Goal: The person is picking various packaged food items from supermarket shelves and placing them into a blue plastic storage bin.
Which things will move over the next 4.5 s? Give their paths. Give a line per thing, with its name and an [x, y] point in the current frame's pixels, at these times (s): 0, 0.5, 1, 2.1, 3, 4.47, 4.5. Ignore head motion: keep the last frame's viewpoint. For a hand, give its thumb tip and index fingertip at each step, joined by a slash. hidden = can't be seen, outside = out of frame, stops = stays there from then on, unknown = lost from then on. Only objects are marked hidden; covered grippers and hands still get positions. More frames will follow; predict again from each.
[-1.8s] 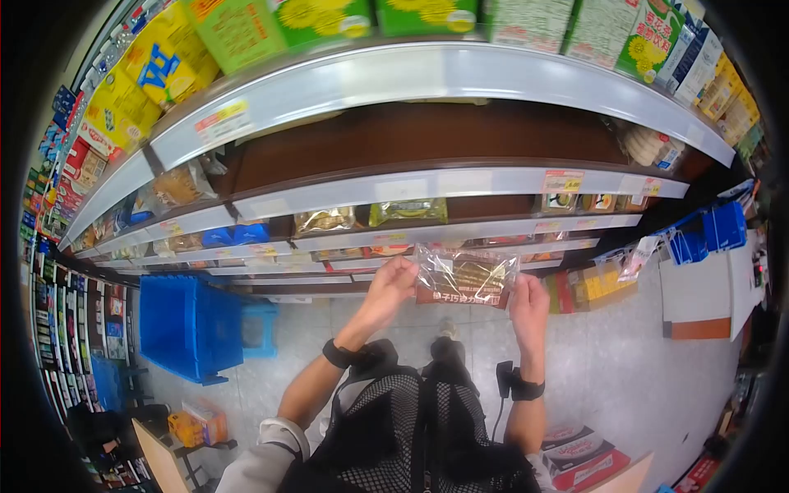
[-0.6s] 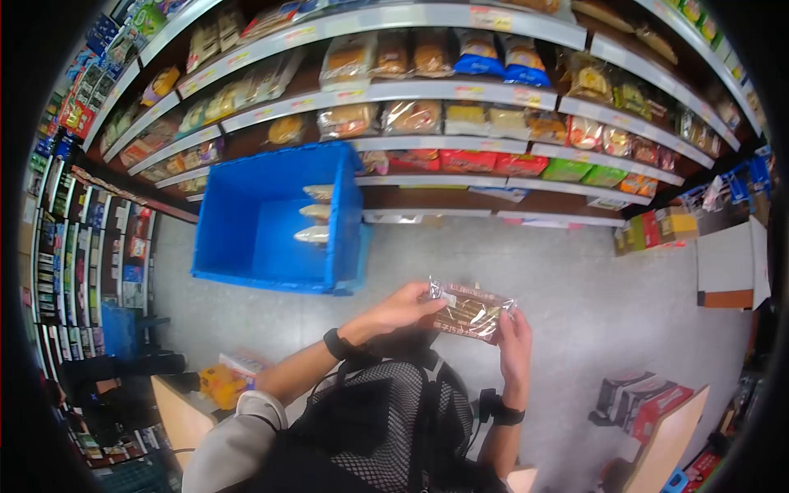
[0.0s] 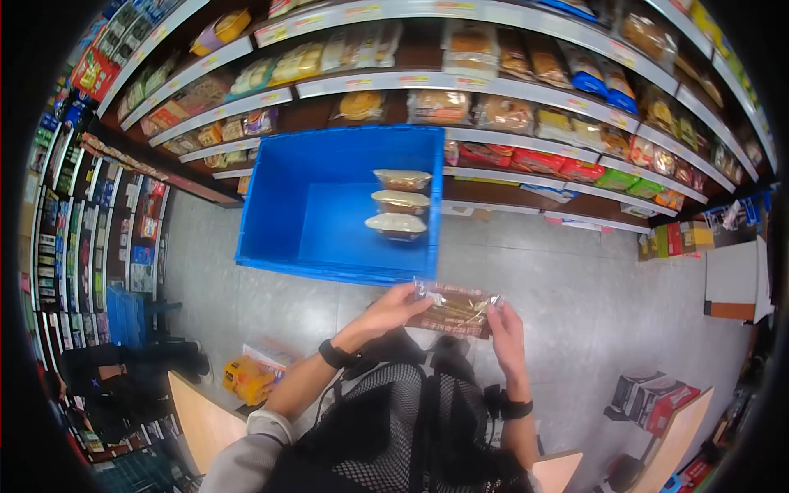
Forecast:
brown chocolate pastry packet: [454, 311] [350, 252] [362, 246] [368, 261] [377, 236] [408, 170] [407, 168]
left hand: [432, 293]/[437, 293] [305, 235]/[315, 235] [320, 224]/[332, 225] [327, 245]/[336, 239] [355, 223]/[361, 224] [377, 168]/[376, 163] [374, 169]/[374, 164]
right hand: [494, 301]/[486, 296] [358, 239]/[360, 237] [372, 237]/[373, 234] [381, 253]/[382, 253] [381, 216]/[390, 224] [410, 171]/[423, 163] [409, 172]/[419, 165]

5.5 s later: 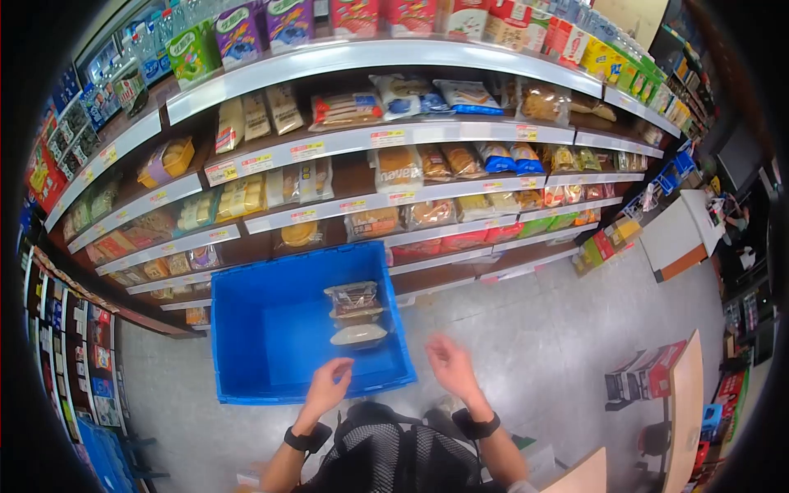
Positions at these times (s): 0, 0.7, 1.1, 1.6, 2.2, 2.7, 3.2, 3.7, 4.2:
left hand: [348, 373]/[350, 362] [535, 362]/[533, 352] [564, 287]/[562, 282] [600, 217]/[599, 214] [648, 216]/[646, 212] [659, 200]/[658, 196] [669, 144]/[666, 134] [669, 133]/[664, 131] [674, 141]/[667, 130]
right hand: [431, 355]/[430, 338] [573, 353]/[570, 347] [601, 294]/[599, 290] [612, 241]/[608, 240] [657, 226]/[654, 223] [663, 211]/[660, 209] [675, 151]/[675, 146] [671, 134]/[670, 133] [677, 145]/[677, 139]

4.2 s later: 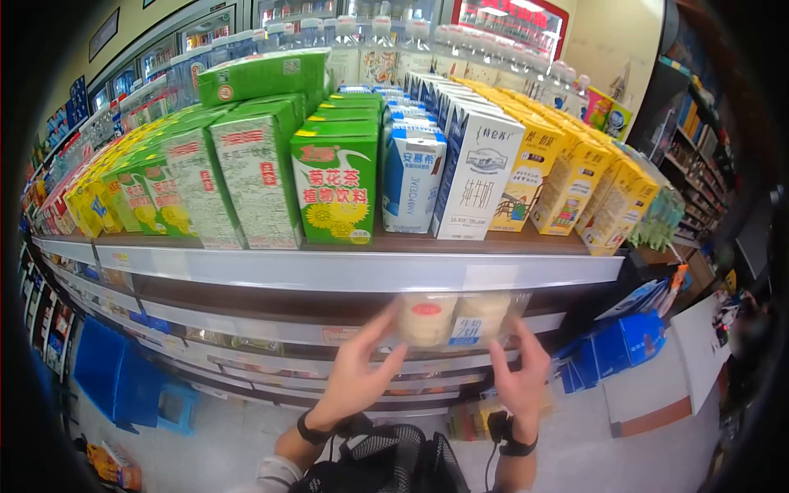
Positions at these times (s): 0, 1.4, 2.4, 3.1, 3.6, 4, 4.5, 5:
clear pack of round white milk cakes: [456, 319] [156, 478] [90, 398] [96, 384] [114, 393] [124, 400] stops
left hand: [404, 357]/[394, 309] [130, 478]/[127, 461] [78, 396]/[79, 391] [85, 375]/[87, 373] [100, 380]/[103, 383] [108, 384]/[114, 387] [120, 393]/[126, 394] [111, 385]/[116, 386]
right hand: [490, 350]/[509, 324] outside/[158, 488] [88, 397]/[94, 389] [91, 378]/[99, 378] [113, 390]/[117, 396] [125, 399]/[131, 405] stops

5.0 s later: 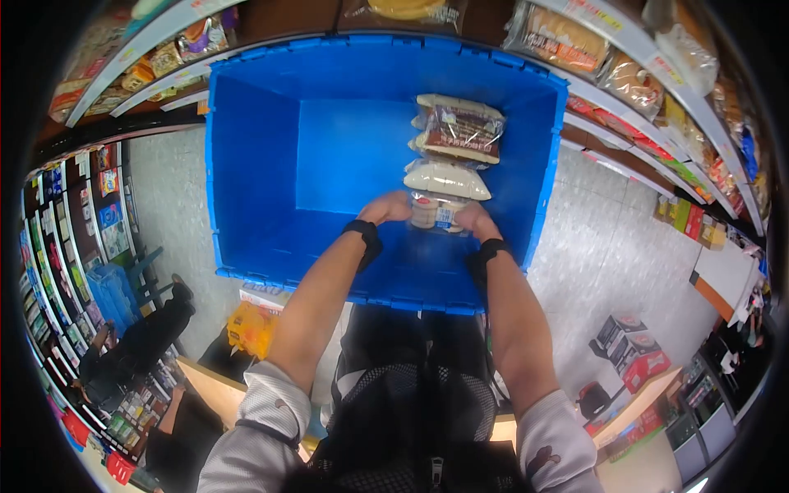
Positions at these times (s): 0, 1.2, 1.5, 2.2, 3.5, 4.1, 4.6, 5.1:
clear pack of round white milk cakes: [438, 213] [443, 232] stops
golden bread in clear bag: hidden hidden hidden hidden hidden hidden [689, 284] [623, 335]
left hand: [403, 215]/[401, 207] [505, 386]/[515, 363] [555, 404]/[564, 387] [636, 395]/[645, 380] unknown
right hand: [455, 220]/[463, 216] [582, 388]/[582, 368] [607, 396]/[608, 383] [642, 393]/[642, 382] unknown

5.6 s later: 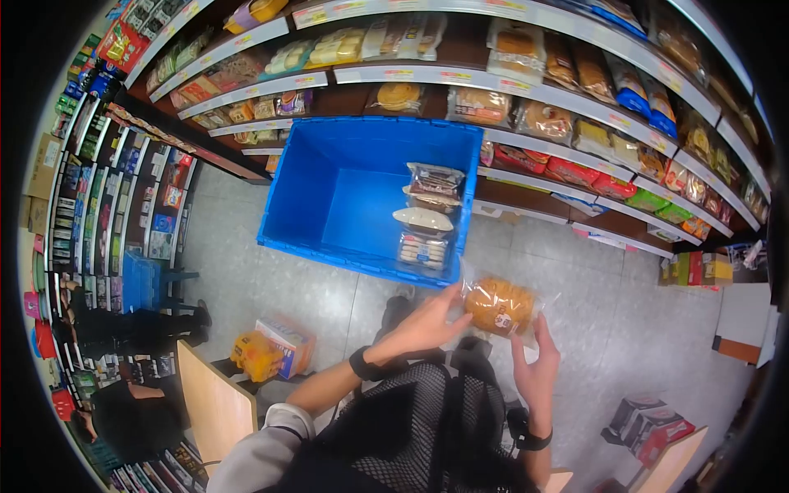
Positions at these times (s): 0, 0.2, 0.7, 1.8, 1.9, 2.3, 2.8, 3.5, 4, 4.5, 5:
golden bread in clear bag: [499, 306] [443, 273] [404, 238] [419, 240] [416, 236] [418, 243] stops
left hand: [467, 315]/[458, 282] [391, 272]/[386, 244] [373, 220]/[366, 218] [391, 220]/[395, 211] [385, 212]/[392, 202] [368, 229]/[381, 213] [380, 263]/[391, 246] [521, 358]/[532, 346] [574, 314]/[579, 306] [615, 198]/[611, 199] [609, 147]/[600, 154]
right hand: [518, 334]/[542, 310] [433, 289]/[461, 265] [399, 222]/[416, 224] [413, 218]/[422, 219] [408, 213]/[415, 213] [427, 258]/[436, 251] [448, 290]/[454, 278] [564, 389]/[567, 377] [603, 350]/[601, 339] [640, 235]/[636, 230] [639, 156]/[624, 168]

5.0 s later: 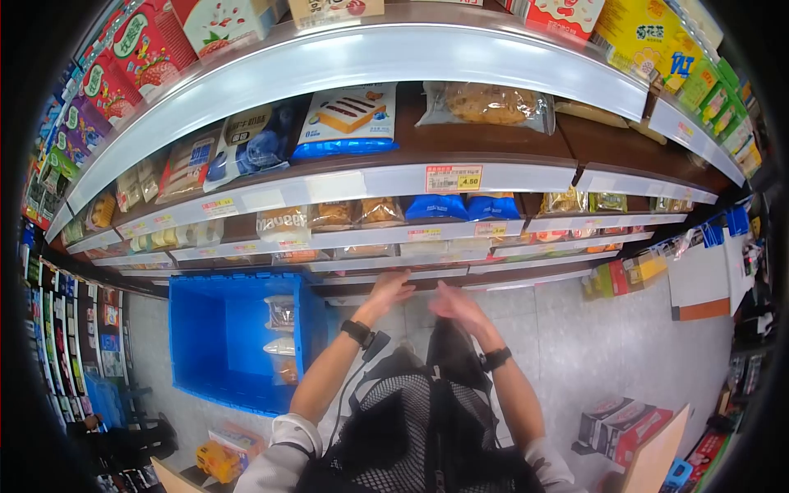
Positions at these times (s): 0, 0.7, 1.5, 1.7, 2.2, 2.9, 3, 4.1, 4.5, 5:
yellow cake in white and blue wrapper: [419, 250] [423, 273] [427, 303] [423, 315] [421, 419] [338, 475] [325, 476] [215, 373] [224, 334] [245, 310]
left hand: [408, 271]/[408, 274] [412, 248]/[416, 248] [412, 309]/[418, 309] [411, 334]/[419, 322] [396, 445]/[399, 417] [325, 492]/[311, 470] [313, 492]/[298, 470] [199, 386]/[197, 366] [213, 344]/[216, 330] [232, 315]/[236, 304]
right hand: [442, 276]/[435, 287] [438, 248]/[434, 246] [435, 324]/[432, 324] [433, 349]/[431, 347] [417, 446]/[425, 423] [346, 492]/[350, 472] [333, 492]/[336, 471] [218, 384]/[217, 367] [233, 341]/[238, 331] [249, 317]/[254, 306]

